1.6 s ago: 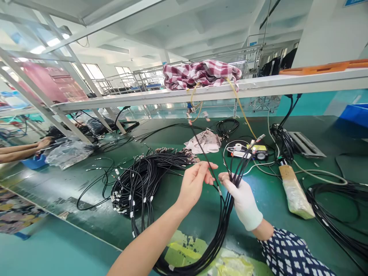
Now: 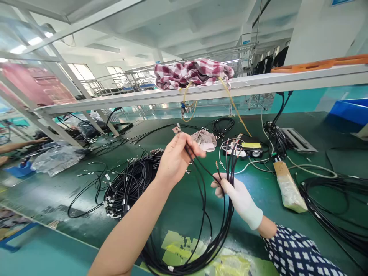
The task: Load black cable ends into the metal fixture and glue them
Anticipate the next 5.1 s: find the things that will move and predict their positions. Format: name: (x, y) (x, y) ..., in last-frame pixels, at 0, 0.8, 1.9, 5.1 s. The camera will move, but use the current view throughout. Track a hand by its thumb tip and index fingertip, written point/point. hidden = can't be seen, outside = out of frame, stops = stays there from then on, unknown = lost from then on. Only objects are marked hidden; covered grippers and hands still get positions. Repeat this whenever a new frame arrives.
bundle of black cables with metal terminals: (187, 266) (191, 262) (189, 266) (248, 209)
left hand: (186, 133)/(191, 145) (206, 152)/(206, 165) (232, 165)/(227, 156) (162, 196)/(163, 195)
right hand: (220, 180)/(213, 178) (233, 177)/(222, 188) (220, 180)/(217, 195) unknown

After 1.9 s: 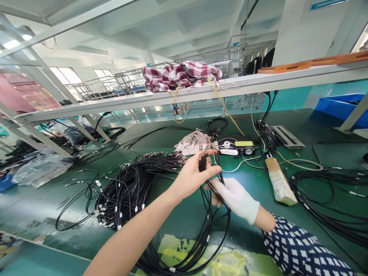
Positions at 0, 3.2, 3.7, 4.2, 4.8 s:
bundle of black cables with metal terminals: (181, 267) (241, 206) (233, 250) (246, 263) (229, 261)
left hand: (221, 165)/(217, 156) (156, 200)/(156, 199) (157, 206)/(163, 206) (206, 191)/(214, 180) (221, 192)/(214, 161)

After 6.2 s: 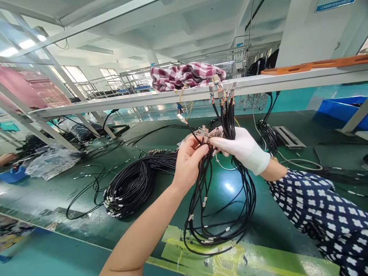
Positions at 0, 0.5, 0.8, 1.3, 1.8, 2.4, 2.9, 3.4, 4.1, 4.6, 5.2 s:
bundle of black cables with metal terminals: (220, 232) (220, 232) (221, 231) (223, 232) (221, 234) (218, 235) (219, 233) (218, 231) (225, 226) (225, 227) (225, 230)
left hand: (209, 145)/(208, 140) (210, 139)/(207, 137) (207, 145)/(207, 139) (204, 138)/(206, 145) (214, 144)/(211, 146) (212, 147)/(204, 150) (204, 137)/(203, 144) (211, 141)/(211, 150) (191, 82)/(201, 98) (195, 107)/(193, 108) (206, 112)/(207, 116)
right hand: (208, 138)/(211, 139) (209, 134)/(215, 142) (216, 131)/(219, 138) (218, 132)/(221, 138) (214, 132)/(214, 135) (215, 136)/(213, 138) (211, 138)/(210, 134) (214, 133)/(213, 126) (195, 188)/(196, 172) (203, 178)/(204, 175) (203, 182)/(204, 178)

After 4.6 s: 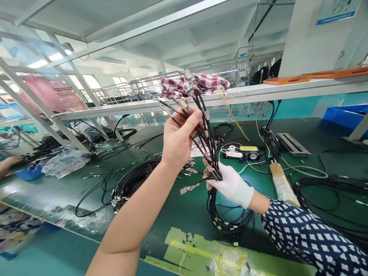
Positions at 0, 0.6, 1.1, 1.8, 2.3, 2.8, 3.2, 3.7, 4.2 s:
bundle of black cables with metal terminals: (227, 222) (228, 225) (227, 221) (213, 208) (210, 208) (204, 208) (201, 209) (194, 239) (203, 224)
left hand: (203, 115)/(200, 115) (212, 119)/(212, 123) (213, 129)/(217, 120) (185, 128)/(192, 135) (207, 125)/(205, 133) (213, 135)/(208, 130) (208, 135)/(203, 137) (225, 135)/(221, 145) (205, 195)/(197, 160)
right hand: (207, 179)/(208, 176) (207, 183)/(208, 180) (205, 182)/(205, 179) (229, 143)/(224, 150) (199, 161)/(202, 157) (202, 145)/(204, 155) (203, 172)/(202, 165) (193, 205)/(190, 175) (192, 174)/(194, 178)

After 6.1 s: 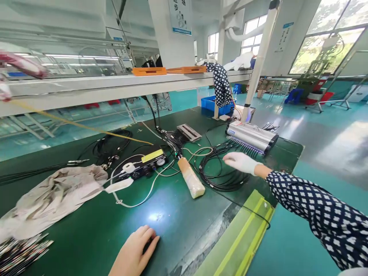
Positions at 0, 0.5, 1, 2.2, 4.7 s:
tape-wrapped glue dispenser handle: (191, 178) (191, 178) (191, 178) (190, 178) (177, 171)
left hand: (158, 239)/(155, 245) (175, 202)/(167, 212) (175, 202)/(170, 210) (172, 202)/(169, 210) (180, 178)/(173, 169)
right hand: (226, 161)/(223, 160) (251, 124)/(253, 122) (239, 125)/(239, 122) (181, 169)/(185, 157) (251, 127)/(252, 124)

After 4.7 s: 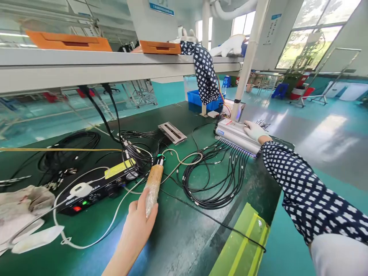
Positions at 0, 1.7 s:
tape-wrapped glue dispenser handle: (152, 189) (148, 200)
left hand: (155, 202)/(147, 188) (131, 228)/(129, 226)

